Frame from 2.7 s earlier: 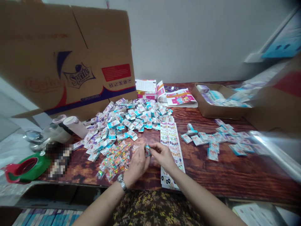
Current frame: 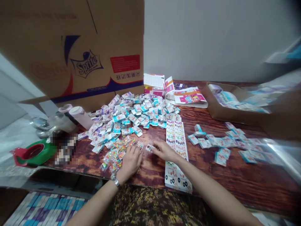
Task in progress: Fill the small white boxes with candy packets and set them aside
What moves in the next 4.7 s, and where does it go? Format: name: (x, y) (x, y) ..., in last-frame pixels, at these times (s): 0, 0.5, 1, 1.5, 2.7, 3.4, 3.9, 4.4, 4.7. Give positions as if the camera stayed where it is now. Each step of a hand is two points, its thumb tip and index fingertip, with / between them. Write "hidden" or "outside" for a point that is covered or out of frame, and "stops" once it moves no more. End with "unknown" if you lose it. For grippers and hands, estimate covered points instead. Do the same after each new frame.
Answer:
small white and blue box: (137, 131) (137, 131) (137, 131) (137, 131) (137, 131) (137, 131) (140, 129) (147, 140) (150, 146)
colorful sticker sheet: (149, 149) (146, 145) (146, 143) (147, 144) (148, 142) (146, 146) (152, 142) (151, 140) (153, 146)
clear packet of colorful candy: hidden hidden hidden hidden hidden (144, 148) (151, 141) (150, 140) (153, 147)
left hand: (142, 153)/(143, 150) (148, 159)/(147, 149) (150, 159)/(148, 147) (148, 162)/(148, 154) (150, 160)/(148, 149) (145, 149)/(146, 143) (137, 130)/(141, 128) (144, 144)/(149, 136) (146, 148)/(153, 141)
right hand: (151, 149)/(152, 151) (150, 144)/(149, 143) (149, 142)/(149, 141) (150, 143)/(148, 142) (151, 142)/(151, 141) (149, 147)/(147, 147) (152, 141)/(152, 144) (152, 141)/(153, 141) (153, 146)/(153, 144)

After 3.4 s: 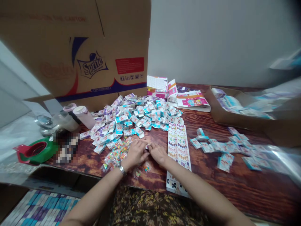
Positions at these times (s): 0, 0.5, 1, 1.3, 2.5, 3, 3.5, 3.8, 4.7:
small white and blue box: (139, 133) (142, 131) (150, 142) (153, 148) (153, 149) (154, 149) (156, 148) (157, 148) (156, 152)
colorful sticker sheet: (148, 148) (154, 144) (154, 142) (155, 148) hidden hidden hidden hidden hidden
clear packet of colorful candy: (146, 150) (153, 143) (153, 142) (155, 149) hidden hidden hidden hidden hidden
left hand: (147, 151)/(148, 145) (140, 132)/(144, 130) (146, 145)/(152, 138) (149, 150)/(156, 144) (148, 153)/(157, 146) (151, 155)/(159, 146) (154, 154)/(158, 148) (154, 155)/(159, 148) (153, 154)/(156, 141)
right hand: (151, 149)/(149, 149) (155, 143)/(154, 146) (155, 143)/(155, 143) (156, 148)/(155, 146) (156, 150)/(155, 145) (159, 149)/(154, 143) (158, 149)/(156, 142) (160, 150)/(157, 146) (159, 155)/(156, 144)

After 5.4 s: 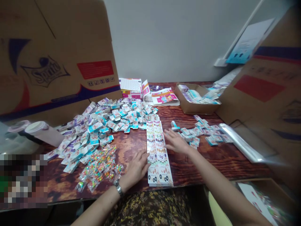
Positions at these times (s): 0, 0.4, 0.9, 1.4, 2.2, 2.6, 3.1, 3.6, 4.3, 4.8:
small white and blue box: (165, 142) (180, 137) stops
small white and blue box: hidden hidden hidden hidden hidden hidden hidden (127, 129) (129, 145) (131, 149)
colorful sticker sheet: (159, 165) (161, 161) (142, 156) (140, 156) (126, 159) (130, 151) (126, 156) (126, 158) (132, 144) (132, 149)
clear packet of colorful candy: hidden hidden hidden hidden (124, 171) (126, 165) (127, 159) (127, 159) (135, 145) (134, 149)
left hand: (148, 164)/(151, 154) (150, 162)/(150, 149) (141, 151)/(142, 149) (138, 153)/(139, 148) (122, 167)/(126, 163) (131, 169)/(133, 157) (130, 172)/(131, 164) (130, 128)/(127, 125) (125, 151)/(128, 140) (127, 154)/(133, 145)
right hand: (166, 144)/(164, 132) (161, 144)/(158, 145) (151, 156)/(143, 156) (143, 152)/(142, 148) (130, 158)/(130, 159) (134, 150)/(134, 151) (131, 160)/(130, 162) (132, 158)/(130, 160) (134, 146)/(136, 145) (138, 151)/(135, 145)

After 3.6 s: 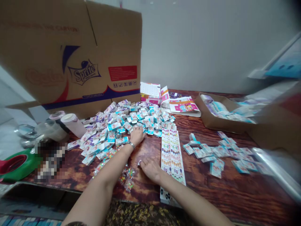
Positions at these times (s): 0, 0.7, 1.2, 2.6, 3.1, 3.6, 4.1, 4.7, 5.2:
small white and blue box: (142, 133) (146, 151) (147, 156) (150, 163) (152, 158) (151, 158) (150, 162) (151, 161) (153, 162)
colorful sticker sheet: (140, 163) (151, 151) (150, 156) hidden hidden hidden hidden hidden hidden
clear packet of colorful candy: (140, 164) (152, 153) (150, 156) (152, 162) hidden hidden hidden hidden hidden
left hand: (145, 132)/(143, 129) (141, 156)/(145, 146) (142, 160)/(149, 152) (145, 167)/(153, 157) (146, 166)/(152, 155) (148, 166)/(152, 159) (147, 166)/(152, 157) (148, 166)/(150, 149) (149, 165)/(151, 149)
right hand: (145, 165)/(142, 166) (151, 154)/(152, 153) (154, 159)/(151, 152) (153, 161)/(153, 155) (154, 158)/(151, 153) (155, 160)/(152, 153) (153, 160)/(149, 158) (154, 166)/(149, 156) (155, 168)/(152, 154)

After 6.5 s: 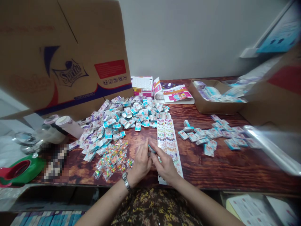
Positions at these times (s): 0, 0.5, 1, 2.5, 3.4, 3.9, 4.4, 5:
small white and blue box: (152, 149) (153, 155) (153, 157) (149, 154) (151, 156) (155, 150) (181, 141) (201, 141)
left hand: (150, 154)/(148, 139) (151, 160)/(150, 144) (150, 162)/(150, 145) (148, 151)/(149, 153) (150, 152)/(151, 152) (157, 158)/(154, 143) (158, 161)/(157, 146) (155, 159)/(155, 153)
right hand: (154, 154)/(151, 142) (154, 152)/(151, 146) (153, 153)/(151, 147) (152, 155)/(150, 153) (154, 156)/(149, 148) (159, 146)/(154, 140) (185, 135)/(183, 134) (171, 149)/(168, 138)

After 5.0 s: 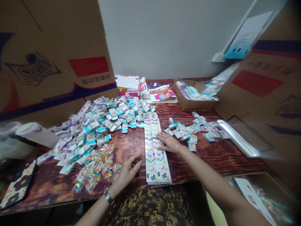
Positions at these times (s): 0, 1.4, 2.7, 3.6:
colorful sticker sheet: (157, 162) (137, 155) (125, 171) (124, 155)
left hand: (141, 161)/(142, 155) (137, 158)/(136, 148) (124, 173)/(122, 171) (128, 179)/(127, 167)
right hand: (158, 148)/(155, 138) (138, 153)/(138, 148) (125, 171)/(126, 172) (124, 153)/(126, 155)

